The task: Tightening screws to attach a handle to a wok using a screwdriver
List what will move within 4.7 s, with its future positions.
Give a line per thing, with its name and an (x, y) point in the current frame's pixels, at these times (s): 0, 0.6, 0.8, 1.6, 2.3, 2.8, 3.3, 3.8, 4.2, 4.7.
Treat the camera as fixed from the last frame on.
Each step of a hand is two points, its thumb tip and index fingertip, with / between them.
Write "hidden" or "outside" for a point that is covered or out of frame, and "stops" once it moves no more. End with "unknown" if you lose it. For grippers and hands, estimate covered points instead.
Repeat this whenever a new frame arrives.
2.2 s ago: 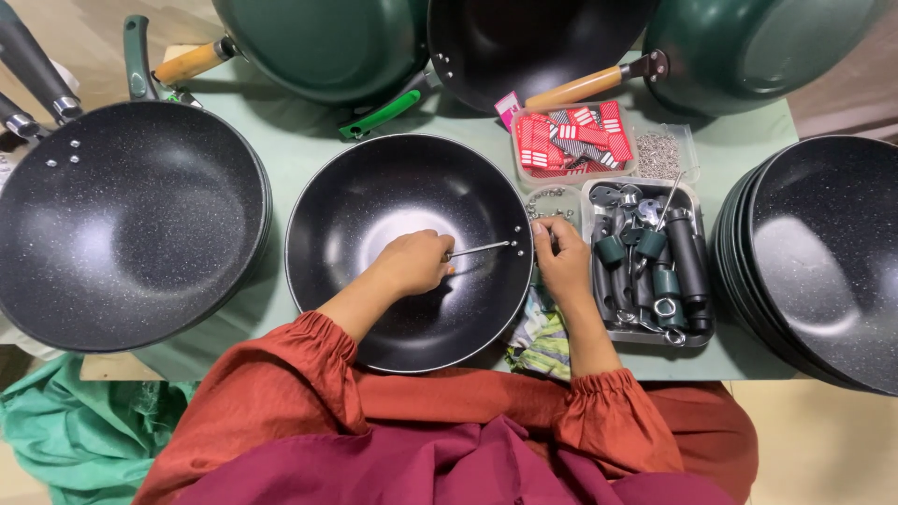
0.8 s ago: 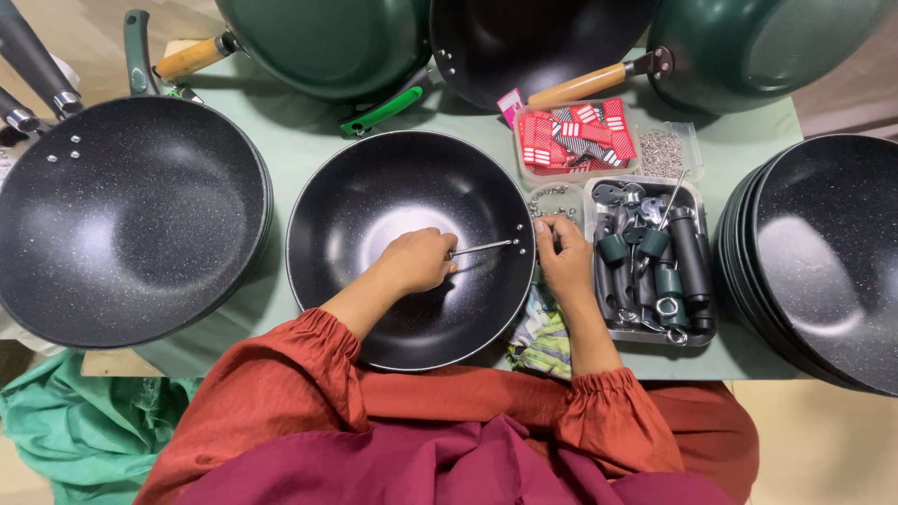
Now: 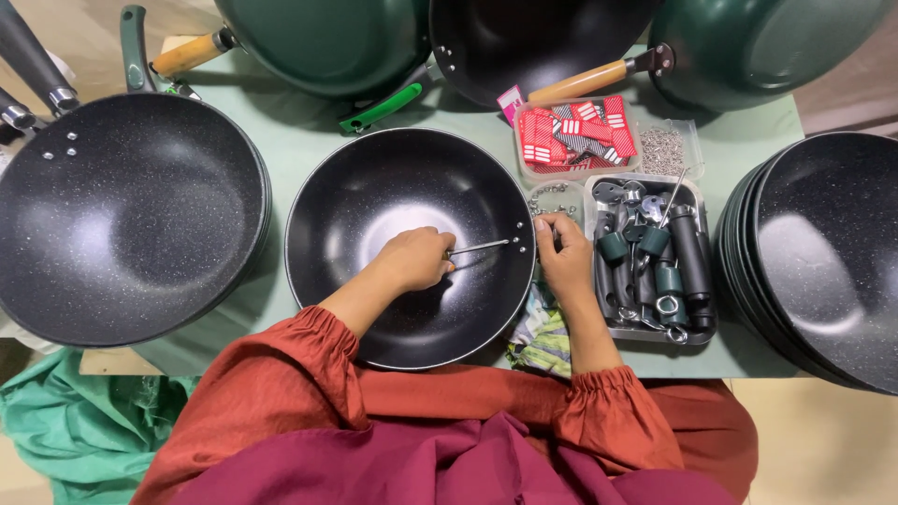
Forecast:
yellow-handled screwdriver: (450, 252) (450, 256) (451, 253) (450, 245) (481, 229) (519, 245) (543, 266) (561, 334) (564, 267) (557, 262)
left hand: (448, 266)/(449, 248) (448, 268)/(448, 253) (448, 266)/(448, 249) (449, 257)/(447, 242) (489, 248)/(483, 239) (531, 268)/(521, 261) (557, 291)/(546, 274) (584, 304)/(564, 307) (576, 283)/(573, 290) (596, 297)/(582, 280)
right hand: (540, 223)/(533, 224) (541, 223)/(537, 221) (541, 223)/(537, 222) (537, 225)/(532, 218) (541, 229)/(550, 209) (544, 231)/(557, 210) (543, 279)/(547, 264) (558, 349)/(575, 306) (563, 297)/(572, 277) (611, 279)/(617, 261)

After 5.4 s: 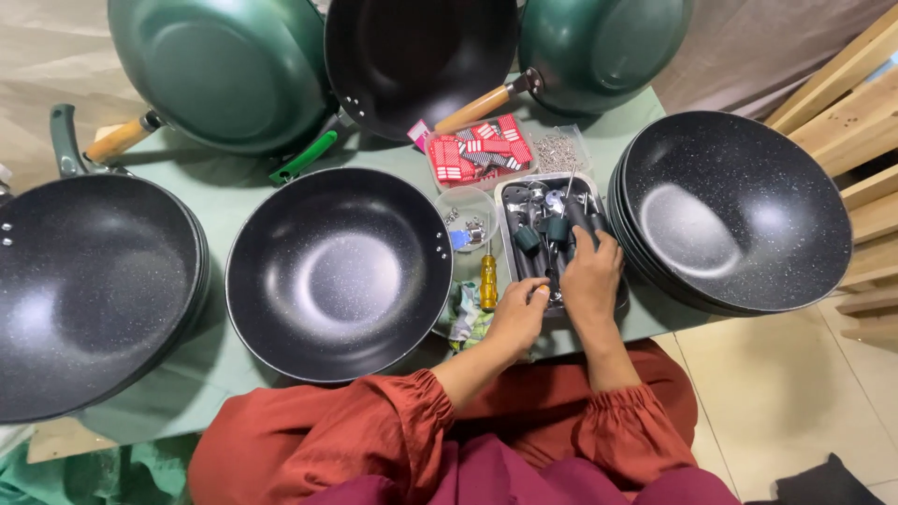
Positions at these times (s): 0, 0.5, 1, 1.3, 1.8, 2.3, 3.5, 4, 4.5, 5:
black cylindrical wok handle: (581, 230) (488, 285) (460, 319) (424, 284) (431, 252) (416, 226) (466, 213) (471, 213) (498, 214) (499, 214)
left hand: (545, 290)/(548, 284) (516, 310)/(503, 276) (486, 333)/(477, 295) (424, 250)/(385, 237) (415, 240)/(442, 258) (385, 215)/(374, 212) (454, 269)/(445, 237) (464, 262)/(455, 234) stops
right hand: (578, 252)/(576, 227) (493, 315)/(507, 276) (460, 319)/(462, 300) (443, 316)/(456, 285) (404, 273)/(408, 226) (442, 247)/(431, 211) (460, 248)/(465, 230) (463, 244)/(469, 229) (502, 233)/(498, 209) (499, 233)/(492, 206)

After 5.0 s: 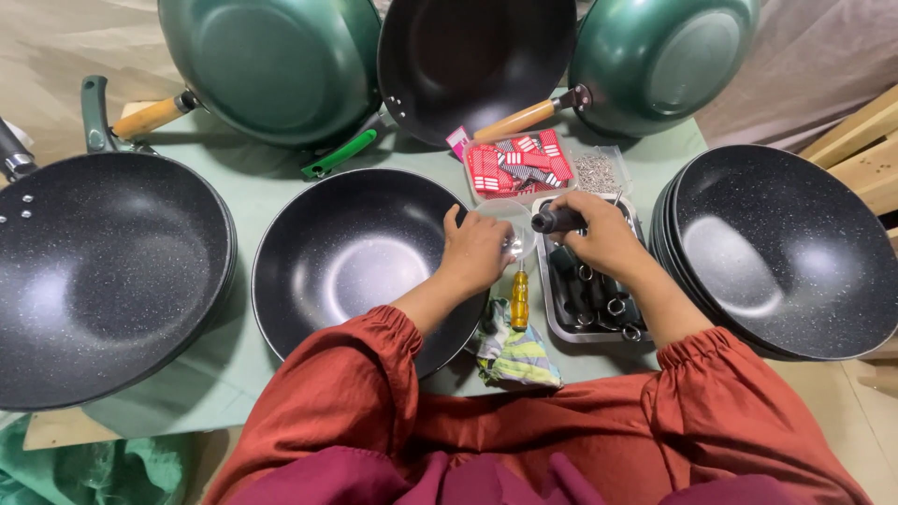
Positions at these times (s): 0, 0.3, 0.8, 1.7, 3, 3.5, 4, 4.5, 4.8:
black cylindrical wok handle: (563, 220) (558, 227) (559, 237) (558, 250) stops
right hand: (554, 240)/(550, 212) (556, 247)/(548, 220) (562, 252)/(554, 231) (552, 262)/(549, 240) (539, 263)/(536, 242) (541, 266)/(538, 241) (545, 262)/(541, 239) (552, 264)/(548, 239) (552, 263)/(547, 240)

